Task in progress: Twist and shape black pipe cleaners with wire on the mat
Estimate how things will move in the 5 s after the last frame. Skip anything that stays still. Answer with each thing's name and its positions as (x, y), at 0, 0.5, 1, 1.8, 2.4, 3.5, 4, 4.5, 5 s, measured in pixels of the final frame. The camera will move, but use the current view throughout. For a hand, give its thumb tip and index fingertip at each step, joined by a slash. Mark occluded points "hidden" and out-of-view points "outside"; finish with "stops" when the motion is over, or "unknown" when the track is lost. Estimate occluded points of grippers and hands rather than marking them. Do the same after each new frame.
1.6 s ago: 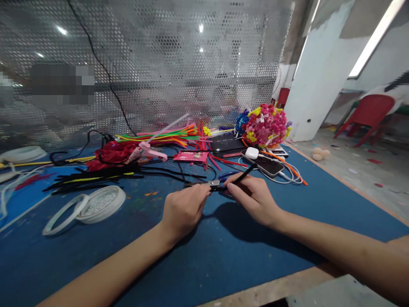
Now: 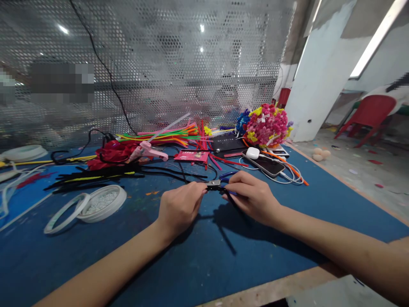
black pipe cleaner twisted on wire: (214, 188) (214, 183) (221, 159) (217, 188) (224, 188) (218, 190) (222, 190) (216, 189) (217, 187)
left hand: (203, 193)/(205, 192) (204, 188)/(206, 184) (165, 157)/(190, 164) (214, 193)/(221, 189) (221, 194)/(222, 200) (209, 196)/(214, 192) (215, 201)/(218, 197) (210, 193)/(211, 190) (209, 192)/(211, 189)
right hand: (228, 196)/(222, 196) (228, 178)/(227, 190) (236, 162)/(237, 169) (227, 189)/(223, 190) (236, 193)/(229, 188) (230, 193)/(223, 193) (229, 183)/(236, 165) (229, 198)/(220, 197) (231, 190)/(225, 189)

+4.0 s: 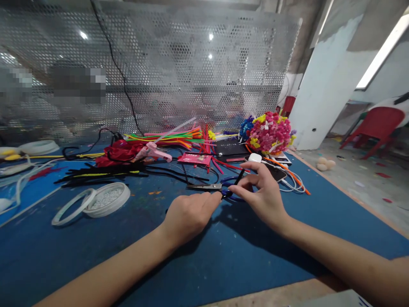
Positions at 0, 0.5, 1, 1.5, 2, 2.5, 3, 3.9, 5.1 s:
black pipe cleaner twisted on wire: (224, 194) (218, 192) (218, 190) (220, 194) (218, 192) (219, 194) (221, 198) (221, 204) (198, 198)
left hand: (216, 203)/(219, 200) (211, 196)/(213, 193) (210, 195)/(212, 191) (214, 200)/(216, 196) (216, 199)/(215, 196) (216, 202)/(217, 201) (216, 202)/(220, 196) (223, 209)/(221, 214) (213, 194)/(212, 199)
right hand: (231, 187)/(238, 170) (230, 202)/(221, 201) (232, 194)/(226, 193) (228, 185)/(235, 199) (229, 188)/(233, 191) (226, 197)/(224, 199) (228, 202)/(223, 204) (223, 201)/(226, 205) (225, 202)/(225, 208)

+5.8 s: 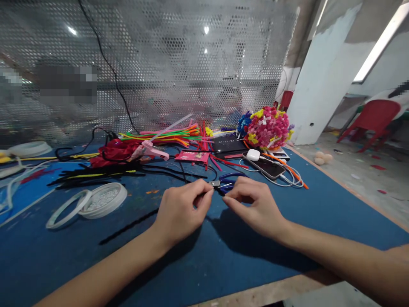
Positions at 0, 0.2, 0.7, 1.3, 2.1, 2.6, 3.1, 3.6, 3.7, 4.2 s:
black pipe cleaner twisted on wire: (155, 212) (156, 205) (154, 204) (172, 201) (158, 196) (159, 202) (155, 201) (213, 225) (220, 213) (149, 207)
left hand: (212, 193)/(212, 197) (213, 201)/(209, 206) (209, 197)/(208, 203) (211, 207)/(209, 216) (209, 204)/(205, 212) (209, 218)/(204, 224) (210, 210)/(210, 210) (225, 213)/(222, 225) (224, 210)/(220, 220) (213, 207)/(220, 205)
right hand: (225, 199)/(226, 207) (231, 195)/(229, 203) (221, 201)/(224, 207) (227, 210)/(228, 210) (228, 197)/(227, 201) (223, 227)/(228, 225) (219, 198)/(224, 205) (230, 237)/(225, 230) (232, 231)/(224, 224) (226, 208)/(221, 207)

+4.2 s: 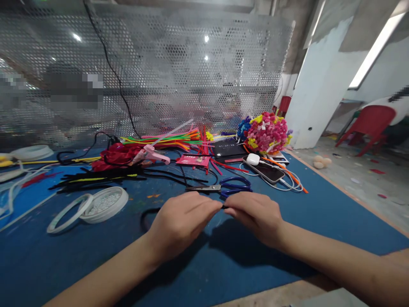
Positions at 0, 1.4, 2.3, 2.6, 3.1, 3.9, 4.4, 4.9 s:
black pipe cleaner twisted on wire: (153, 211) (155, 215) (158, 222) (160, 219) (161, 218) (161, 220) (146, 175) (231, 240)
blue-handled scissors: (217, 188) (217, 188) (234, 175) (224, 188) (224, 193) (236, 172) (231, 186) (229, 187)
left hand: (215, 211)/(222, 209) (207, 198)/(211, 193) (200, 187)/(203, 187) (201, 191)/(208, 195) (203, 195)/(210, 199) (208, 193)/(213, 194) (113, 136)/(112, 130) (210, 197)/(205, 194)
right hand: (227, 212)/(223, 210) (233, 194)/(224, 186) (227, 193)/(236, 184) (223, 205)/(236, 196) (222, 210)/(236, 201) (236, 185)/(244, 182) (244, 192)/(239, 183) (210, 213)/(209, 217)

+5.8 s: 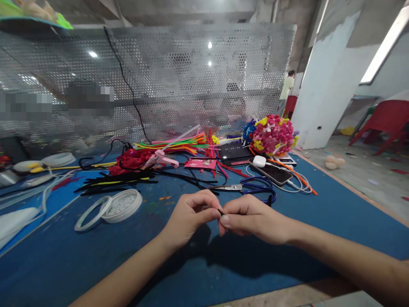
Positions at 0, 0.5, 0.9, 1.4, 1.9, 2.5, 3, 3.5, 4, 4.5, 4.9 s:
black pipe cleaner twisted on wire: (249, 211) (205, 179) (200, 191) (215, 193) (209, 197) (205, 194) (194, 196) (193, 181) (113, 179) hidden hidden
left hand: (224, 213)/(220, 215) (183, 169)/(180, 172) (178, 172)/(177, 177) (204, 185)/(207, 187) (212, 196)/(211, 195) (213, 194)/(210, 194) (221, 202)/(218, 200) (184, 174)/(190, 179) (66, 175)/(101, 161) unknown
right hand: (220, 221)/(222, 239) (231, 189)/(230, 198) (231, 211)/(228, 215) (223, 203)/(220, 205) (227, 207)/(235, 217) (227, 205)/(226, 206) (224, 209)/(234, 221) (229, 193)/(227, 205) (227, 196)/(226, 205) (226, 198)/(226, 206) (228, 199)/(228, 203)

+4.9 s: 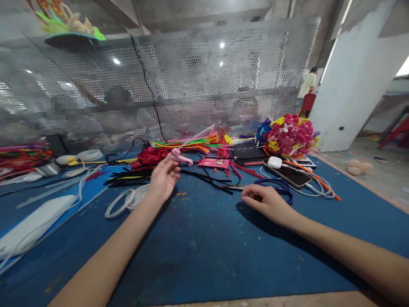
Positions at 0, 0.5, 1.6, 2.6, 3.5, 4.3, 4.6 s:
blue-handled scissors: (250, 187) (250, 187) (250, 187) (248, 174) (256, 175) stops
black pipe cleaner: (202, 176) (202, 176) (210, 170) (202, 189) (202, 193) (216, 173) (234, 181)
black pipe cleaner: (204, 179) (204, 179) (208, 177) (206, 193) (200, 192) (220, 180) (220, 180)
thin silver wire: hidden hidden hidden (233, 194) (234, 196) (252, 198) (238, 220)
left hand: (173, 162)/(178, 159) (217, 192)/(221, 189) (222, 170)/(221, 171) (214, 199)/(224, 197) (216, 198)/(219, 197) (212, 182)/(211, 178) (222, 191)/(220, 196)
right hand: (243, 197)/(243, 201) (256, 182)/(250, 184) (249, 187)/(247, 187) (249, 189)/(247, 189) (251, 194)/(249, 199) (257, 193)/(250, 191) (249, 208)/(246, 211)

